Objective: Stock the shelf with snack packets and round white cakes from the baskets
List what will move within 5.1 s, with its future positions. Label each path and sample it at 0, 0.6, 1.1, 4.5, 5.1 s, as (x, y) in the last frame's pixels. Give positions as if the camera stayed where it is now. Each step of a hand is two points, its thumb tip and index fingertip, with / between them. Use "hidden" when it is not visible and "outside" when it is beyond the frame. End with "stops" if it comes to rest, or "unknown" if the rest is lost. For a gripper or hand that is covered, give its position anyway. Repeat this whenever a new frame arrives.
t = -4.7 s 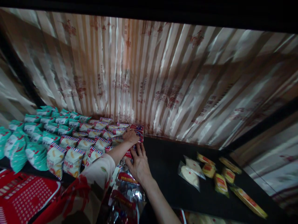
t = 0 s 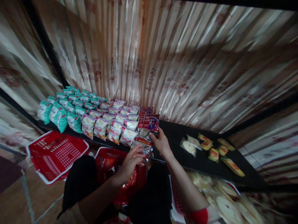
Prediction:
red and silver snack packet: hidden hidden hidden (106, 168) (148, 135)
left hand: (142, 157)/(141, 145) (142, 152)/(142, 143) (141, 152)/(141, 143) (106, 172)/(106, 171) (139, 150)/(135, 136)
right hand: (150, 133)/(154, 126) (147, 131)/(153, 120) (146, 131)/(145, 125) (107, 174)/(109, 168) (151, 135)/(152, 131)

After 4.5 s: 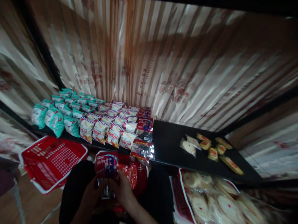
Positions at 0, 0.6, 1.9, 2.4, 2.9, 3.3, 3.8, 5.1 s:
red and silver snack packet: (107, 173) (150, 138) (153, 111) (155, 109) (157, 107) (152, 110) (147, 112) (148, 110)
left hand: (106, 178)/(106, 176) (141, 154)/(136, 139) (154, 137)/(151, 127) (152, 137)/(151, 127) (152, 135)/(152, 128) stops
right hand: (108, 180)/(110, 174) (152, 137)/(153, 133) (155, 110)/(156, 107) unknown

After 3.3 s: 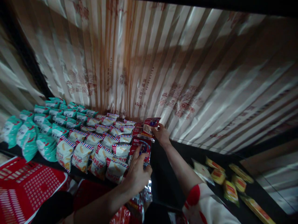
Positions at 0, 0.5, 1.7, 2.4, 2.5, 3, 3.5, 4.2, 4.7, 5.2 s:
red and silver snack packet: (141, 151) (141, 151) (141, 151) (166, 149) (166, 148) (152, 137) (144, 134) (141, 132) (142, 135) (142, 135)
red and silver snack packet: (149, 128) (143, 130) (143, 130) (143, 133) (143, 133) (139, 130) hidden hidden hidden hidden
left hand: (147, 167)/(148, 156) (147, 165)/(148, 156) (145, 168)/(149, 159) (137, 141)/(144, 133) (137, 141)/(144, 133) (136, 140)/(142, 136) (136, 130)/(137, 124) (141, 135)/(142, 129) (140, 134)/(141, 130) (140, 134)/(140, 130)
right hand: (153, 128)/(154, 124) (148, 130)/(149, 126) (149, 143)/(151, 149) (182, 134)/(181, 137) (182, 133)/(181, 137) (165, 123)/(165, 127) (152, 123)/(152, 124) (141, 125)/(141, 123) (140, 128)/(139, 130) (142, 127)/(140, 125)

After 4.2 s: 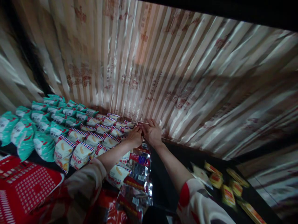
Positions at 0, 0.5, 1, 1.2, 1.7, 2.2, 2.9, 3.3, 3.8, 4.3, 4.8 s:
red and silver snack packet: (142, 134) (143, 136) (143, 137) (144, 136) (149, 146) stops
red and silver snack packet: (139, 170) (139, 170) (139, 170) (139, 170) (139, 170) (139, 170) (139, 170) (140, 174) (144, 177) (159, 197) (161, 161)
red and silver snack packet: (132, 199) (132, 199) (132, 199) (132, 199) (132, 199) (131, 197) outside stops
left hand: (142, 137)/(144, 130) (142, 136)/(142, 132) (141, 135)/(142, 132) (141, 136)/(142, 133) outside outside (144, 147)/(145, 140) (144, 145)/(144, 139) (144, 143)/(144, 139) (144, 144)/(145, 140) (142, 147)/(142, 141)
right hand: (143, 127)/(142, 124) (141, 129)/(140, 131) (143, 128)/(141, 126) (147, 128)/(145, 126) (169, 178)/(166, 170) (153, 184)/(155, 184) (150, 168)/(151, 175) (154, 170)/(152, 175) (153, 175)/(151, 169) (166, 192)/(164, 187) (170, 161)/(169, 162)

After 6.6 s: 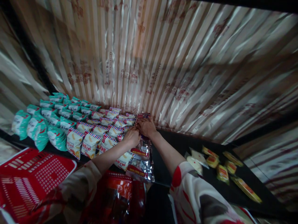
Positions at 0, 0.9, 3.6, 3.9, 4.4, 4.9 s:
red and silver snack packet: (143, 133) (142, 136) (140, 122) stops
red and silver snack packet: (120, 199) (120, 199) (138, 212) (156, 174) (145, 145) (141, 139)
left hand: (140, 135)/(139, 134) (139, 135)/(138, 133) (116, 201)/(118, 199) (129, 193)/(133, 175) (144, 191)/(151, 174) (146, 180)/(148, 162)
right hand: (137, 125)/(137, 124) (135, 126)/(133, 124) outside (161, 198)/(157, 195) (151, 153)/(150, 153) (146, 143)/(151, 131)

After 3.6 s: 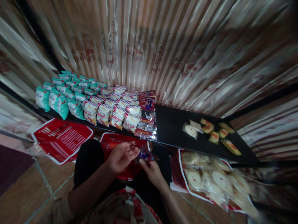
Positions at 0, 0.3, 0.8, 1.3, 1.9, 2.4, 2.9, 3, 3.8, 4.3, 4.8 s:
red and silver snack packet: (148, 108) (148, 108) (148, 108) (148, 108) (148, 108) (148, 108) (148, 108) (148, 108) (154, 93) stops
red and silver snack packet: (145, 156) (160, 133) (151, 113) (148, 109) (145, 109) (147, 107) (148, 107) (148, 106) (148, 110) (147, 108) (150, 107)
left hand: (131, 145)/(132, 143) (141, 137)/(143, 128) (151, 140)/(156, 130) (152, 133)/(154, 123) (151, 134)/(150, 123) (146, 126)/(148, 115) (152, 111)/(150, 103) (153, 108)/(151, 102) (154, 112)/(151, 105) (155, 108)/(148, 102) (156, 106)/(150, 100)
right hand: (140, 160)/(136, 160) (163, 142)/(160, 143) (157, 116)/(156, 118) (153, 110)/(157, 101) (150, 111)/(153, 103) (151, 112)/(153, 104) (154, 113)/(155, 104) (154, 113)/(154, 104) (155, 94)/(154, 96) stops

